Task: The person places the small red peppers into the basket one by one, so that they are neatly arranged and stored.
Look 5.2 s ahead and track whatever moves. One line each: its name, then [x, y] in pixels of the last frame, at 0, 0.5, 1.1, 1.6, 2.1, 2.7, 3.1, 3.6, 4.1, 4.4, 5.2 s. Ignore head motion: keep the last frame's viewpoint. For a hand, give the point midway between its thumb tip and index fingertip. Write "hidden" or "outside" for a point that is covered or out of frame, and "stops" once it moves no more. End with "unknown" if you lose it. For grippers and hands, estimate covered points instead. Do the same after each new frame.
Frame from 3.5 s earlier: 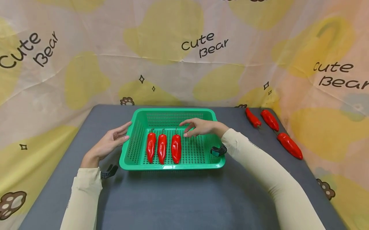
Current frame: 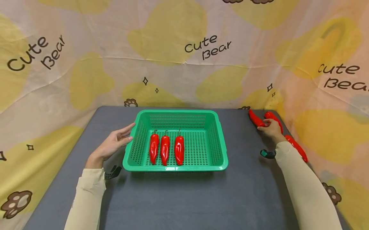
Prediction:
small red pepper: [255, 119] [261, 116] [260, 112] [257, 119] [253, 113] [239, 112] [224, 115] [205, 122] [198, 127] [196, 128] [193, 135]
right hand: [259, 124] [263, 117] [269, 104] [260, 106] [257, 103] [240, 105] [224, 109] [203, 118] [195, 123] [193, 124] [190, 131]

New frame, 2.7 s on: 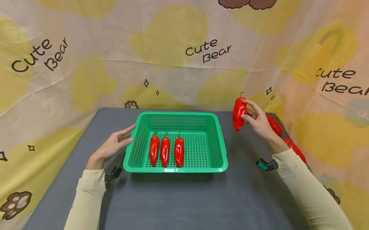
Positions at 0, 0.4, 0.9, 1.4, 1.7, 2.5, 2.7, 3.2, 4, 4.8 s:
small red pepper: [239, 114] [224, 117] [205, 124] [198, 128] [196, 130] [193, 137] [193, 138] [190, 146] [196, 154] [195, 153]
right hand: [240, 107] [223, 111] [203, 120] [195, 124] [193, 126] [190, 133] [189, 134] [188, 142] [190, 149] [200, 128]

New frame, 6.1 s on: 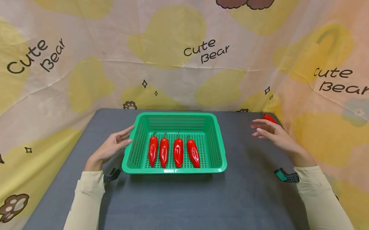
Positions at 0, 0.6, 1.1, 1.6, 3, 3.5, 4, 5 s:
small red pepper: [291, 151] [291, 151] [291, 151] [291, 151] [286, 152] [282, 145] [270, 138] [236, 133]
right hand: [252, 127] [267, 133] [276, 135] [283, 135] [281, 147] [277, 140] [267, 132] [235, 128]

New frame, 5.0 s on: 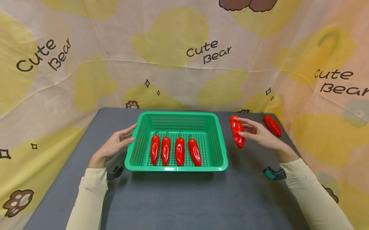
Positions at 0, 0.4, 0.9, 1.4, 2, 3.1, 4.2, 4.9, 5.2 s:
small red pepper: [237, 132] [223, 133] [212, 138] [208, 139] [207, 142] [205, 150] stops
right hand: [236, 127] [221, 130] [208, 135] [202, 137] [202, 140] [206, 139] [236, 124] [253, 122] [261, 119]

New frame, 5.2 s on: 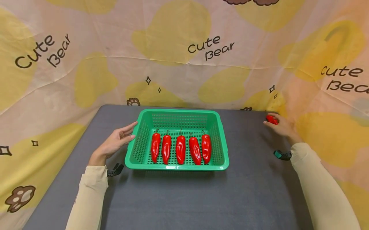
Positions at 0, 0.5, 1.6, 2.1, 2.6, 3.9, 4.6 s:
small red pepper: [273, 120] [275, 121] [267, 129] [264, 126] [261, 124] [241, 122] [222, 124]
right hand: [264, 118] [270, 120] [267, 127] [263, 124] [260, 122] [241, 120] [223, 123]

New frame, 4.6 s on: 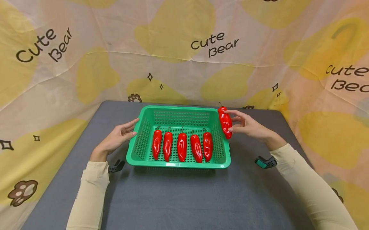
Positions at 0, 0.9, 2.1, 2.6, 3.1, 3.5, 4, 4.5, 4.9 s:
small red pepper: [225, 122] [198, 139] [189, 147] stops
right hand: [225, 121] [196, 137] [188, 148] [189, 148] [191, 141] [193, 137] [200, 130] [207, 125] [211, 121]

